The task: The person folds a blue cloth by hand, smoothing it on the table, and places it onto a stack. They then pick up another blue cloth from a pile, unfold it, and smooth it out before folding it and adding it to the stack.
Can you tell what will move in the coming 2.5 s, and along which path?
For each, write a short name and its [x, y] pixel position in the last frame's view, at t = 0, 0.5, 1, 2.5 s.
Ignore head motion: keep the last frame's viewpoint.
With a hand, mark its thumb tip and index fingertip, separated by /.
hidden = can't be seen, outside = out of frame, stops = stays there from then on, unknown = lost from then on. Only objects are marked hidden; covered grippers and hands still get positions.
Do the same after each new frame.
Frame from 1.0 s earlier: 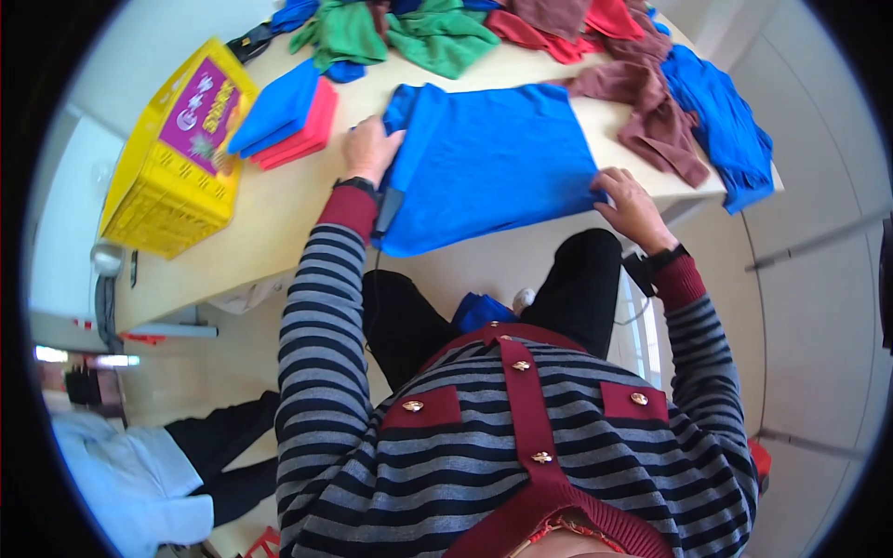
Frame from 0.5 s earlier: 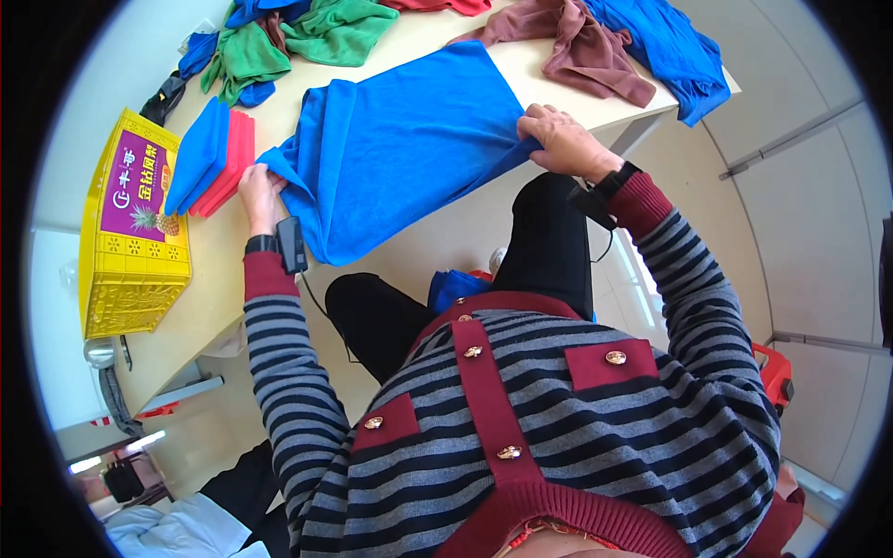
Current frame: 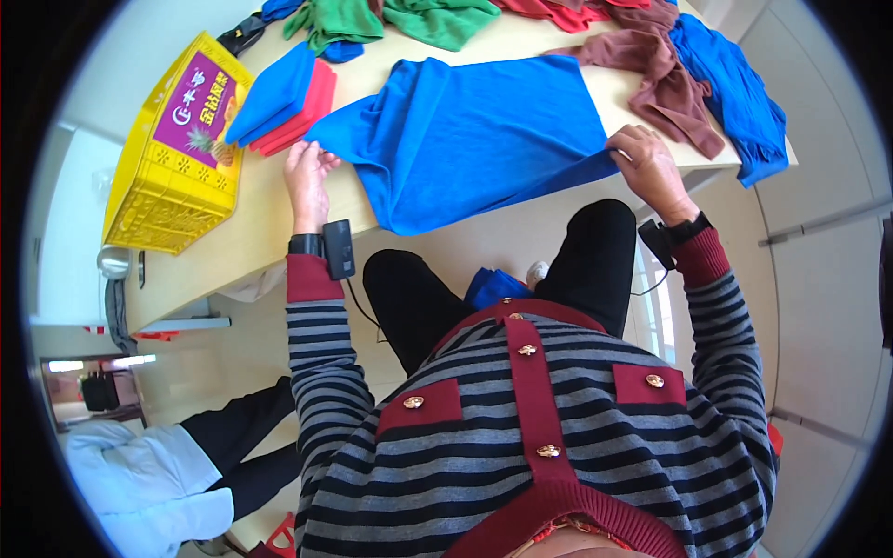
blue cloth: [474, 137] [444, 152] [457, 160] [433, 76]
left hand: [313, 143]/[317, 141] [415, 108]/[413, 108] [442, 123]/[436, 117] [212, 128]/[188, 138]
right hand: [612, 153]/[611, 145] [466, 108]/[457, 98] [459, 120]/[448, 107] outside

